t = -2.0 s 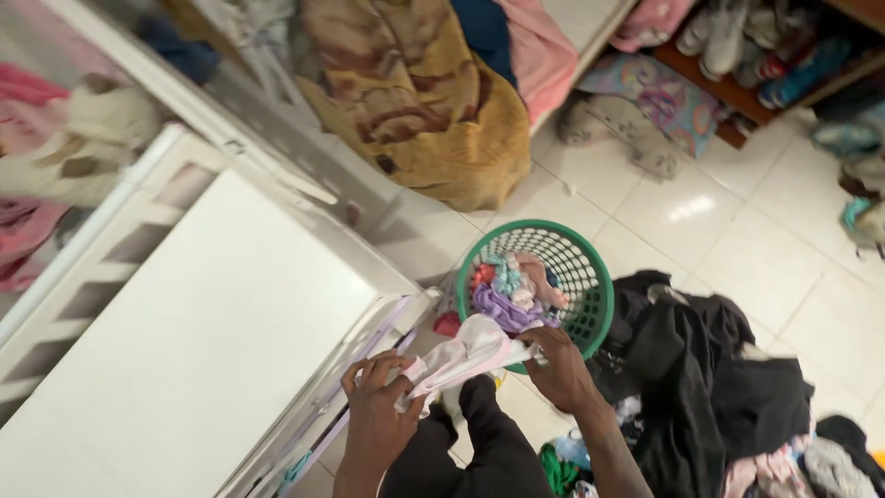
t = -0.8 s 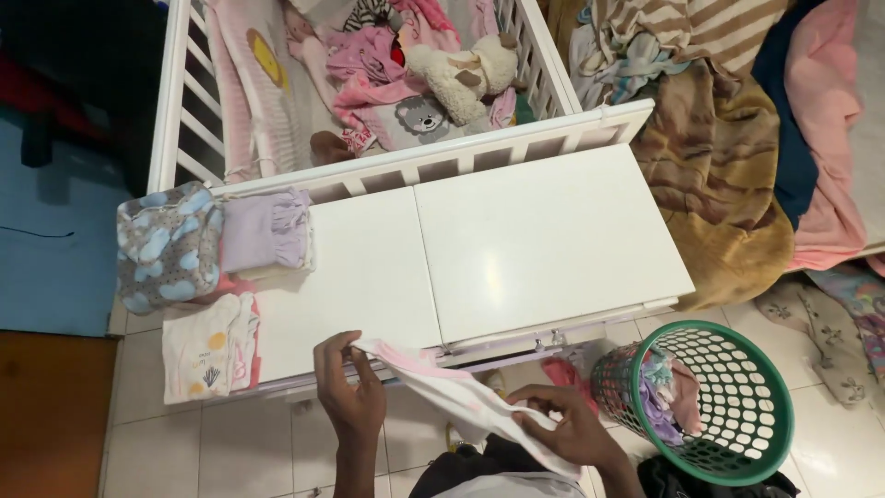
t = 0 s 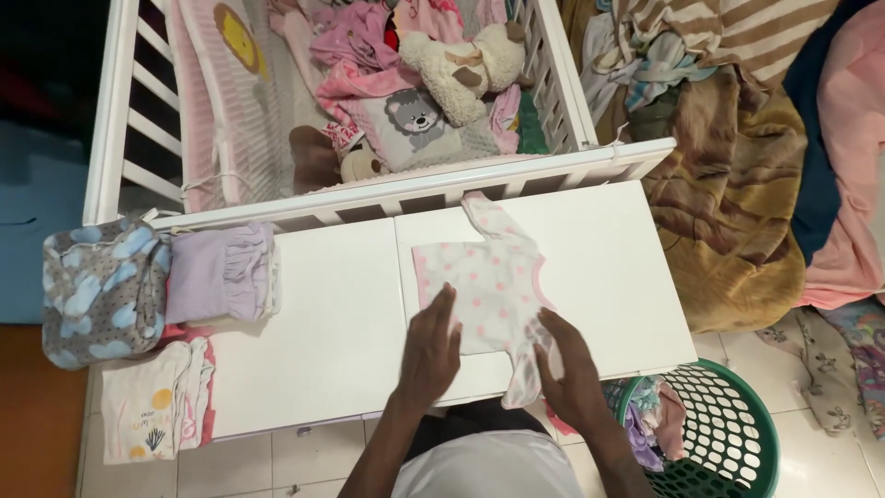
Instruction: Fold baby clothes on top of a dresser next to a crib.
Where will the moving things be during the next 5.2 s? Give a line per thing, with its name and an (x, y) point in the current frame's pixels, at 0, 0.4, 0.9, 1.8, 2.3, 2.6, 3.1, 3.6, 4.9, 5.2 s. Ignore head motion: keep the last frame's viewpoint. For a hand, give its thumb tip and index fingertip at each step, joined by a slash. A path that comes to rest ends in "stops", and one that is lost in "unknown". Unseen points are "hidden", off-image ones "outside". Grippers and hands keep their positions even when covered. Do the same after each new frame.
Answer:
white baby top with pink polka dots: (487, 296) (471, 299) (472, 312) (482, 329) (490, 340) (491, 331) (490, 335) (487, 331) (478, 293) (478, 291)
left hand: (448, 322)/(442, 286) (452, 355)/(435, 312) (414, 271)/(403, 249) (449, 310)/(456, 278) (492, 309)/(499, 298) (476, 308)/(467, 306) (468, 315)/(465, 299) (461, 318)/(462, 292) (423, 318)/(428, 310) (429, 303)/(428, 285)
right hand: (537, 347)/(544, 311) (499, 343)/(509, 301) (516, 262)/(529, 242) (532, 317)/(509, 295) (534, 316)/(512, 295) (527, 301)/(519, 273) (527, 293)/(520, 282) (515, 320)/(510, 290) (530, 330)/(531, 320) (521, 293)/(521, 281)

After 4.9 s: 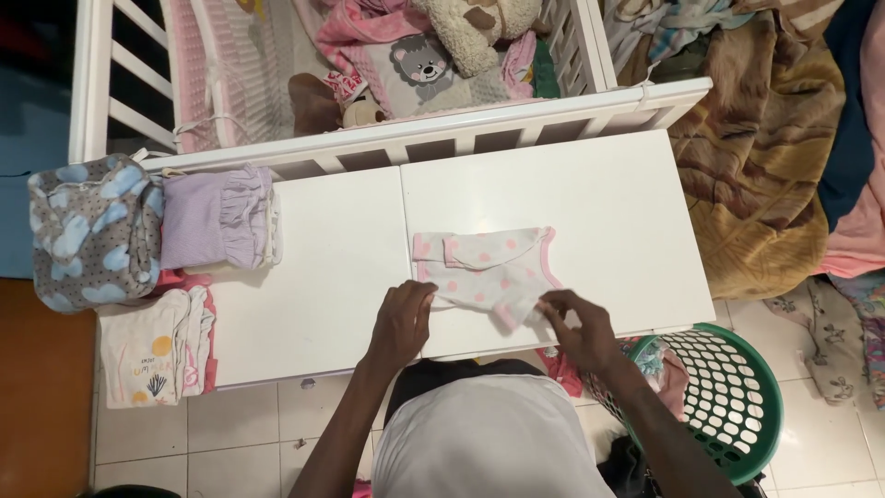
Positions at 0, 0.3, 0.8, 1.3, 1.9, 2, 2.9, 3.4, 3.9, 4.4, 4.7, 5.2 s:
white baby top with pink polka dots: (487, 273) (486, 270) (504, 280) (496, 280) (487, 273) (480, 276) (498, 270) (496, 275) (484, 279) (465, 281) (443, 285) (334, 316)
left hand: (429, 299)/(434, 290) (435, 283)/(434, 264) (508, 313)/(508, 298) (466, 319)/(459, 302) (460, 300)/(447, 284) (457, 301)/(443, 282) (492, 290)/(485, 274) (483, 281)/(477, 267) (475, 285)/(458, 272) (443, 327)/(460, 305) (389, 316)/(353, 291) (292, 324)/(284, 318)
right hand: (540, 311)/(541, 300) (531, 273)/(532, 260) (542, 322)/(545, 292) (548, 293)/(539, 272) (500, 288)/(490, 269) (499, 287)/(486, 271) (510, 314)/(512, 301) (525, 300)/(527, 289) (500, 298)/(494, 290) (500, 274)/(465, 280) (448, 299)/(440, 285) (349, 308)/(350, 314)

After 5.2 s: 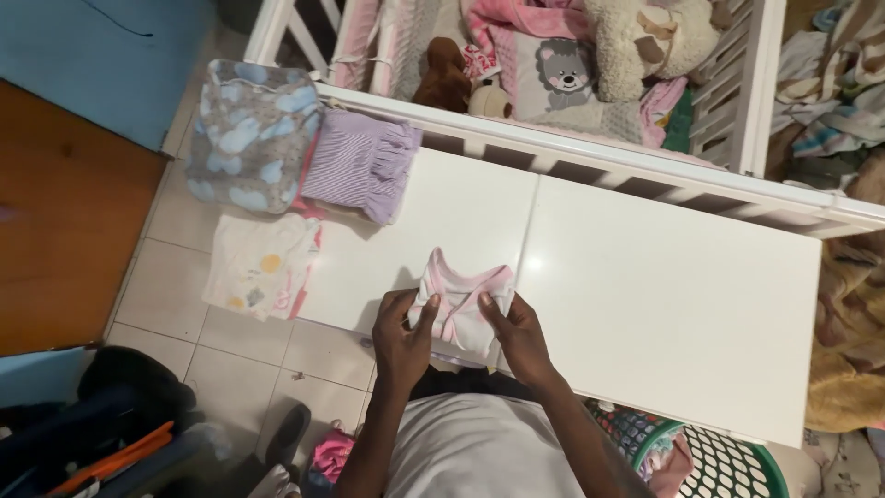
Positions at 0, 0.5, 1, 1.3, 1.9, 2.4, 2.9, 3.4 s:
white baby top with pink polka dots: (463, 303) (380, 224) (379, 213) (395, 217) stops
left hand: (438, 300)/(426, 291) (339, 228)/(338, 224) (357, 229)/(329, 182) (390, 225)/(375, 193) (402, 228)/(388, 201) (403, 228)/(390, 198) (403, 229)/(389, 198) (387, 240)/(371, 205)
right hand: (486, 301)/(478, 306) (400, 242)/(440, 190) (396, 238)/(405, 198) (392, 242)/(396, 203) (404, 244)/(414, 213) (407, 244)/(416, 210) (406, 242)/(414, 210) (418, 255)/(410, 217)

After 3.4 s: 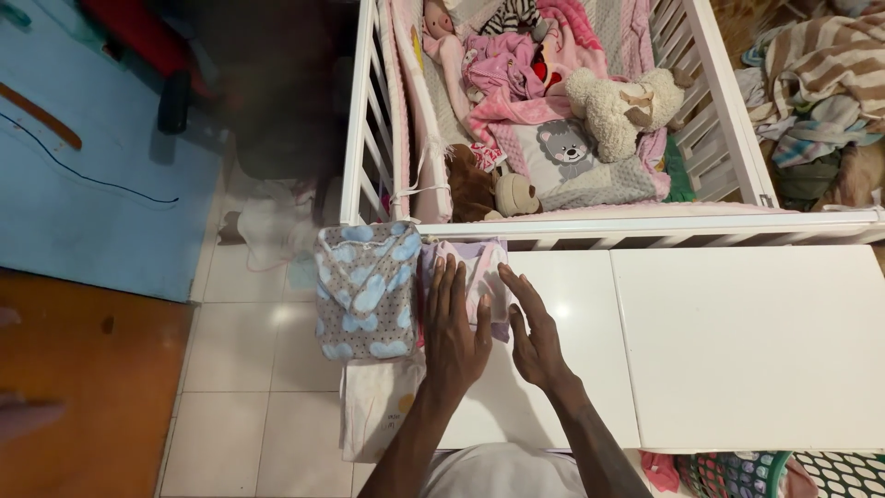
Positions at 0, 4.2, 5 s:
left hand: (484, 299)/(460, 264) outside (721, 490)/(723, 490)
right hand: (513, 307)/(501, 271) outside outside

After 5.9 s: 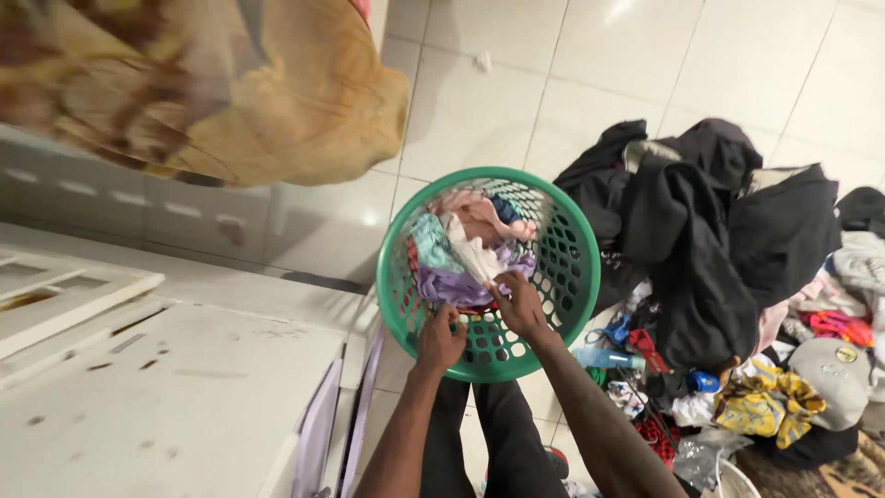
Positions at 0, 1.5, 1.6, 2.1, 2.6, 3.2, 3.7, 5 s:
pale pink baby T-shirt: (474, 257) outside outside outside outside hidden hidden outside
left hand: (465, 325)/(454, 317) outside outside outside outside outside unknown
right hand: (487, 287)/(494, 284) outside outside outside outside unknown

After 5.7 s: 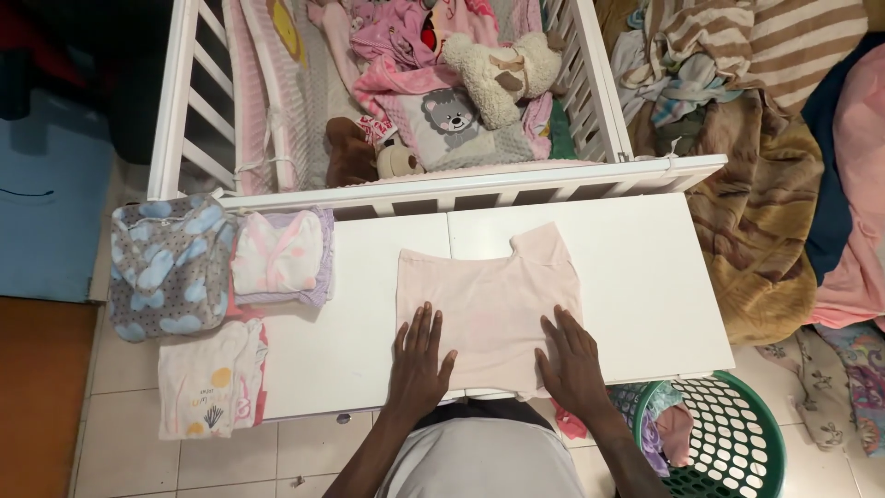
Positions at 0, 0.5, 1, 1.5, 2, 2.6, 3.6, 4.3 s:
pale pink baby T-shirt: (489, 315) (492, 322) (490, 323) (487, 321) (490, 322) (488, 333) (494, 341) (495, 329)
left hand: (454, 352)/(435, 311) (449, 346)/(431, 315) (422, 270)/(416, 251) (417, 266)/(415, 258) (415, 285)/(428, 265) (405, 330)/(417, 308) (414, 389)/(418, 376) (425, 344)/(392, 321)
right hand: (539, 351)/(546, 317) (545, 368)/(548, 328) (538, 267)/(549, 236) (543, 251)/(559, 224) (561, 276)/(551, 265) (595, 323)/(584, 307) (590, 378)/(600, 363) (581, 365)/(587, 336)

